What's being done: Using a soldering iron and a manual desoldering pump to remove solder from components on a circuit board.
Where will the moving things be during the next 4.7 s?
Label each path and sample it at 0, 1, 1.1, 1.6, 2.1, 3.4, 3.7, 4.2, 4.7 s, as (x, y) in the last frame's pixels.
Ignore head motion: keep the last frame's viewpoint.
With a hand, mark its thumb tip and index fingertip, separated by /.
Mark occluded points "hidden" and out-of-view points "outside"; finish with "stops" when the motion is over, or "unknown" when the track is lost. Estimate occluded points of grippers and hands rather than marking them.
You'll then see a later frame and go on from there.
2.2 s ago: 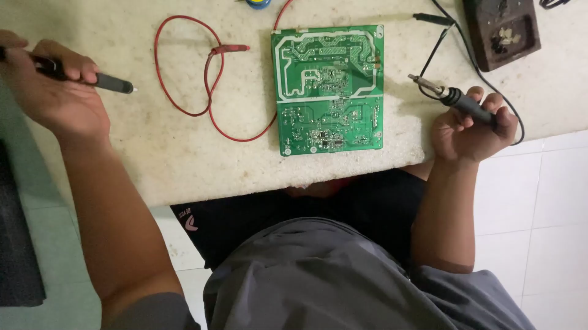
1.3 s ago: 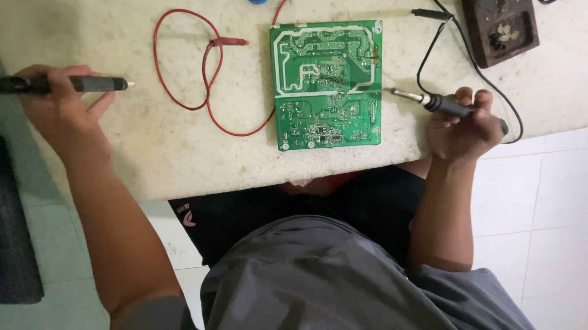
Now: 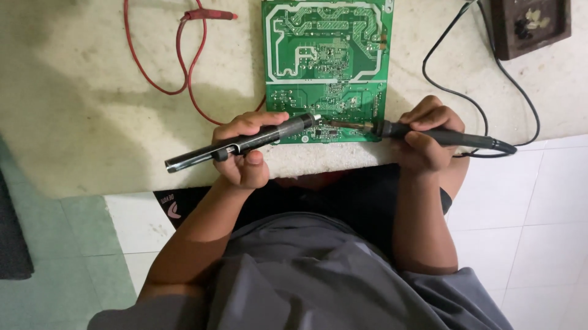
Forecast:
black desoldering pump: (243, 144) (244, 140) (245, 140) (255, 154) (265, 175) (152, 156) (151, 155) (134, 156) (118, 163)
left hand: (258, 158)/(256, 131) (257, 154)/(261, 130) (259, 155)/(261, 130) (269, 166)/(270, 142) (282, 190)/(278, 161) (122, 171)/(170, 152) (137, 155)/(151, 142) (113, 164)/(142, 140) (148, 150)/(124, 149)
right hand: (406, 136)/(417, 132) (409, 135)/(422, 134) (409, 135)/(422, 133) (408, 135)/(422, 134) (409, 134)/(423, 134) (434, 130)/(437, 126) (433, 129)/(436, 125) (432, 130)/(435, 124) (428, 127)/(433, 125)

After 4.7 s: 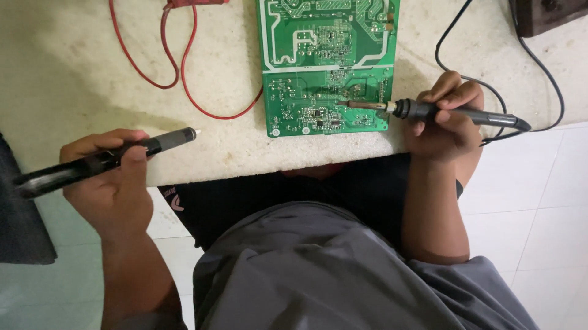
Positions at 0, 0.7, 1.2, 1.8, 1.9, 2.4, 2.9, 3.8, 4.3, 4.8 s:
black desoldering pump: (108, 160) (198, 143) (236, 125) (203, 131) (144, 144) (119, 157) (121, 149) (172, 199) (205, 172) (241, 142)
soldering iron: (432, 111) (428, 122) (427, 123) (432, 119) (433, 118) (432, 117) (430, 114) (434, 102) stops
left hand: (138, 145)/(114, 145) (221, 143)/(204, 130) (258, 125)/(244, 113) (227, 128)/(211, 118) (180, 136)/(153, 132) (30, 217)/(135, 169) (87, 164)/(149, 133) (215, 213)/(230, 206) (371, 297)/(372, 255) (288, 160)/(290, 152)
right hand: (439, 113)/(445, 110) (415, 120)/(425, 118) (412, 122)/(423, 119) (427, 118)/(434, 117) (429, 119)/(435, 115) (433, 117)/(440, 116) (436, 116)/(441, 113) (442, 106)/(447, 100) stops

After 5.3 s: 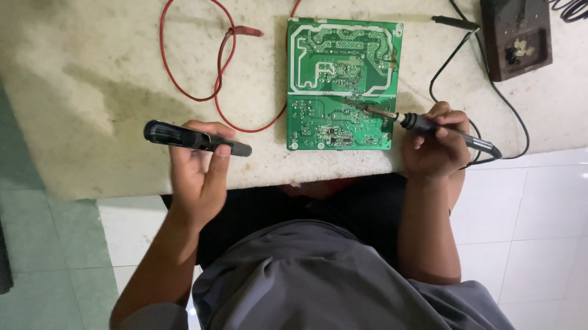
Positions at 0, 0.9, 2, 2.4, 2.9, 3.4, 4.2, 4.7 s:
black desoldering pump: (198, 140) (260, 82) (242, 92) (185, 146) (207, 156) (210, 132) (157, 121) (152, 116)
soldering iron: (430, 126) (411, 119) (411, 114) (412, 116) (412, 114) (412, 115) (409, 112) (404, 107)
left hand: (227, 144)/(216, 129) (277, 85)/(266, 69) (246, 97)/(242, 81) (150, 189)/(209, 153) (189, 185)/(234, 164) (215, 135)/(234, 135) (143, 111)/(156, 112) (136, 106)/(150, 102)
right hand: (440, 134)/(441, 127) (403, 120)/(415, 117) (408, 115)/(418, 115) (409, 117)/(418, 114) (409, 118)/(417, 114) (411, 119)/(419, 115) (409, 115)/(414, 111) (424, 114)/(413, 105)

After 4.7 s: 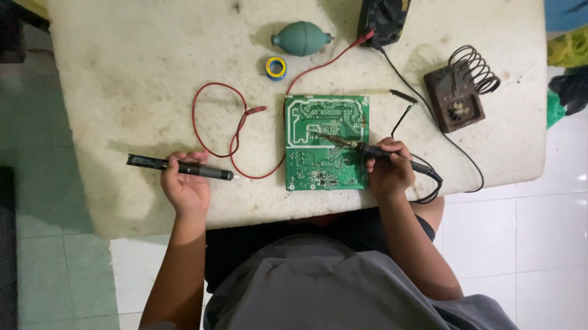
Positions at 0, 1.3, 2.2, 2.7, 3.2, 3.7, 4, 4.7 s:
black desoldering pump: (181, 168) (179, 179) (255, 155) (257, 157) (254, 158) (218, 182) (211, 188) (215, 190)
soldering iron: (377, 153) (379, 153) (373, 165) (371, 166) (370, 164) (376, 162) stops
left hand: (170, 160)/(180, 157) (174, 170)/(186, 174) (256, 153)/(256, 148) (259, 155)/(258, 148) (258, 154)/(260, 149) (223, 175)/(229, 174) (179, 206)/(227, 192) (184, 200)/(233, 197)
right hand: (392, 158)/(383, 151) (388, 154)/(379, 148) (366, 167)/(368, 162) (363, 166)/(367, 162) (364, 163)/(368, 162) (375, 161)/(375, 158) stops

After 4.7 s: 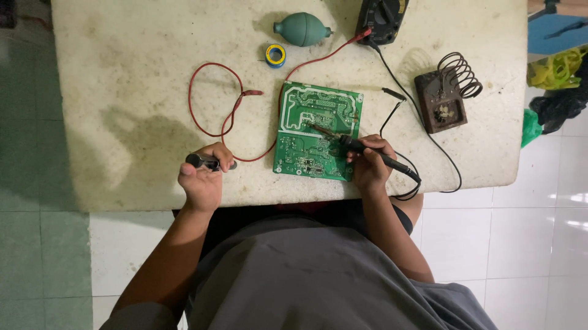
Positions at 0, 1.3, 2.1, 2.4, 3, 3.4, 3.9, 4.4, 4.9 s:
black desoldering pump: (208, 162) (195, 149) (252, 149) (275, 135) (264, 135) (261, 129) stops
soldering iron: (365, 150) (364, 150) (364, 149) (366, 152) (359, 131) stops
left hand: (177, 167)/(225, 172) (213, 152)/(210, 147) (263, 153)/(259, 141) (290, 141)/(281, 125) (279, 138)/(271, 123) (275, 131)/(268, 118) stops
right hand: (365, 151)/(365, 147) (365, 151)/(364, 145) (366, 151)/(363, 145) (368, 152)/(364, 147) (352, 134)/(360, 129) (349, 132)/(358, 126) stops

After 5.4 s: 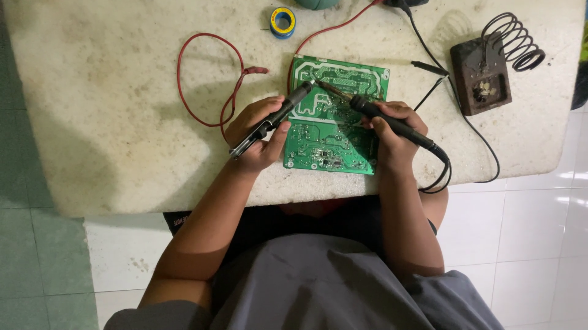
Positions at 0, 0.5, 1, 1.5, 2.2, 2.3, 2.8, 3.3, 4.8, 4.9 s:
black desoldering pump: (273, 119) (221, 161) (155, 165) (182, 151) (115, 157) (90, 161) (171, 152) (146, 136) (283, 68) (283, 69)
left hand: (289, 122)/(280, 106) (236, 175)/(224, 151) (104, 195)/(173, 174) (179, 157)/(202, 152) (100, 165)/(135, 156) (82, 170)/(105, 154) (196, 159)/(164, 140) (163, 139)/(151, 133) (304, 69)/(296, 63) (307, 70)/(297, 63)
right hand: (371, 118)/(381, 112) (381, 118)/(390, 113) stops

